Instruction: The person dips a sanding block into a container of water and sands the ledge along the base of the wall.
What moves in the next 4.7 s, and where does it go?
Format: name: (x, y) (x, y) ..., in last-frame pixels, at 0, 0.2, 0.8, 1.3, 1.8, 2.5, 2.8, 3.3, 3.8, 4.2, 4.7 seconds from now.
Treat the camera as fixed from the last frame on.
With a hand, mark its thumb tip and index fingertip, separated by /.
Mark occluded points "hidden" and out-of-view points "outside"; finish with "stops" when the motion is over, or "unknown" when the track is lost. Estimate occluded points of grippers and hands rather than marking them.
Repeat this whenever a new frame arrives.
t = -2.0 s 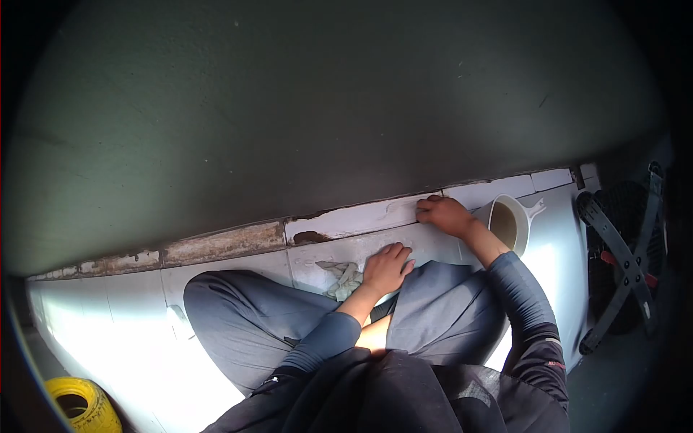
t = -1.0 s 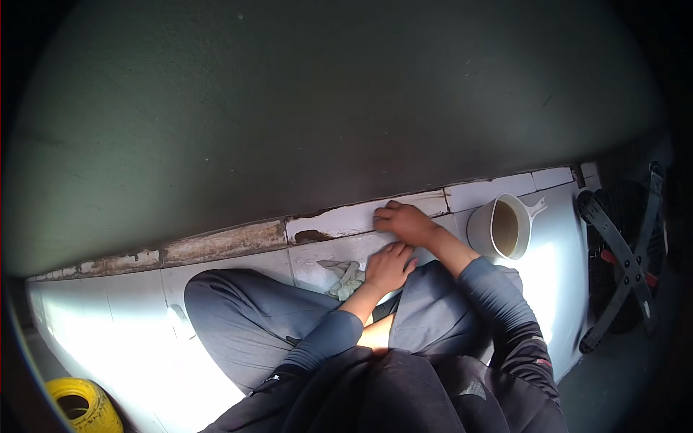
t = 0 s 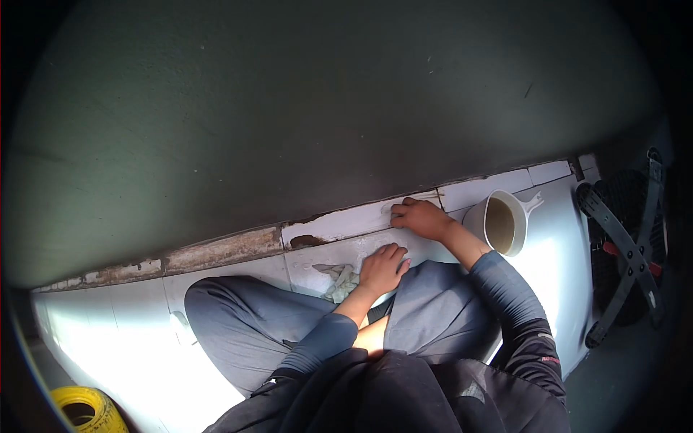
small dark grey sanding pad: (392, 212) (427, 203) (418, 204) (387, 211) (365, 213) (412, 208) (363, 217) (402, 209) (357, 216) (377, 212) (398, 214)
right hand: (406, 221)/(400, 221) (432, 211)/(426, 211) (425, 214)/(421, 215) (399, 217)/(394, 218) (375, 222)/(368, 220) (408, 215)/(407, 204) (362, 223)/(356, 214) (397, 213)/(389, 205) (362, 221)/(353, 212) (375, 216)/(370, 207) (395, 218)/(388, 213)

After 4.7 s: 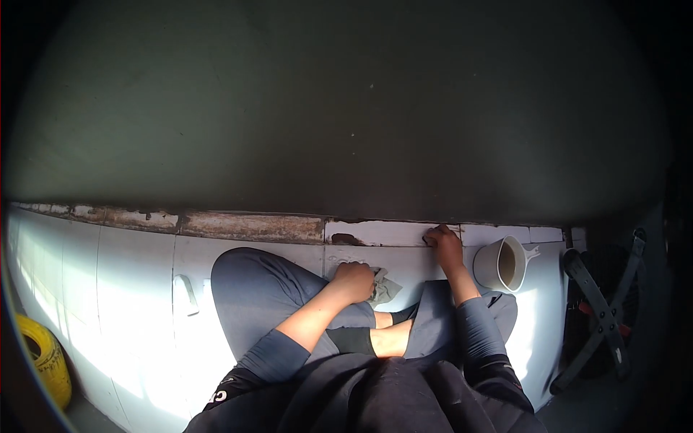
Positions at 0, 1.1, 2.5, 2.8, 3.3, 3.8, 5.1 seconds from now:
small dark grey sanding pad: (431, 236) (365, 231) (362, 233) (358, 229) (355, 228) (350, 228) (343, 233)
left hand: (371, 282)/(363, 278) (356, 283)/(356, 278) stops
right hand: (428, 239)/(423, 233) (371, 240)/(362, 237) (372, 241)/(361, 239) (366, 236)/(356, 232) (363, 235)/(353, 232) (359, 234)/(348, 231) (354, 237)/(343, 233)

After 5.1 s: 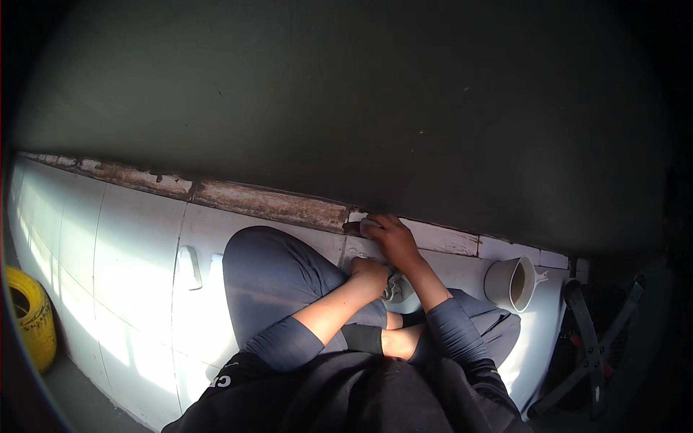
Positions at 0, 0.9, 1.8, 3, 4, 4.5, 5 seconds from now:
small dark grey sanding pad: (369, 226) (420, 236) (401, 232) (437, 244) (417, 234) (413, 228) (420, 234)
right hand: (379, 232)/(369, 226) (429, 239)/(426, 229) (409, 237)/(405, 227) (437, 249)/(438, 238) (400, 235)/(400, 226) (409, 229)/(410, 224) (424, 229)/(423, 227)

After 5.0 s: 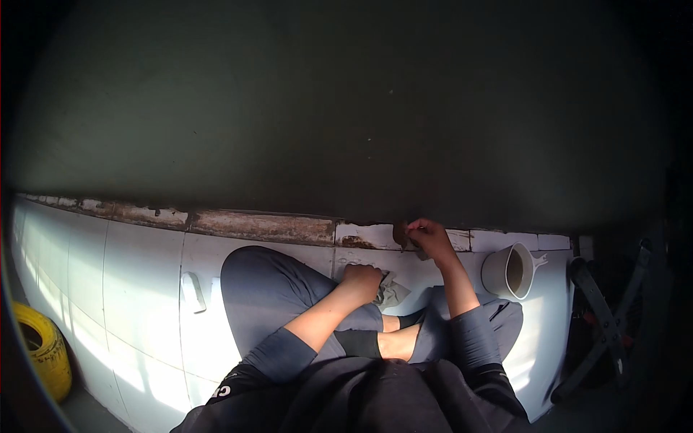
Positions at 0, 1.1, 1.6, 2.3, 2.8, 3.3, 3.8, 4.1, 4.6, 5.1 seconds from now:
small dark grey sanding pad: (407, 237) (422, 241) (422, 241) (422, 241) (422, 241) (422, 241) (422, 241) (421, 236) (418, 232) (502, 247)
crumpled light grey rag: (390, 289) (390, 289) (390, 289) (390, 289) (377, 281) (408, 271) (405, 287) stops
left hand: (371, 283)/(371, 277) (512, 343)/(511, 339) (506, 347)/(506, 343) (380, 271)/(393, 258) (368, 245)/(371, 234) (369, 245)/(375, 236) (381, 259)/(386, 253) (394, 288)/(397, 278) (396, 290)/(399, 281) (426, 297)/(431, 290)
right hand: (408, 231)/(407, 229) (612, 266)/(619, 267) (536, 301)/(536, 298) (455, 274)/(455, 264) (371, 291)/(385, 269) (412, 271)/(410, 258) (426, 277)/(424, 266) (419, 245)/(430, 227) (419, 236)/(417, 227) (517, 243)/(513, 233)

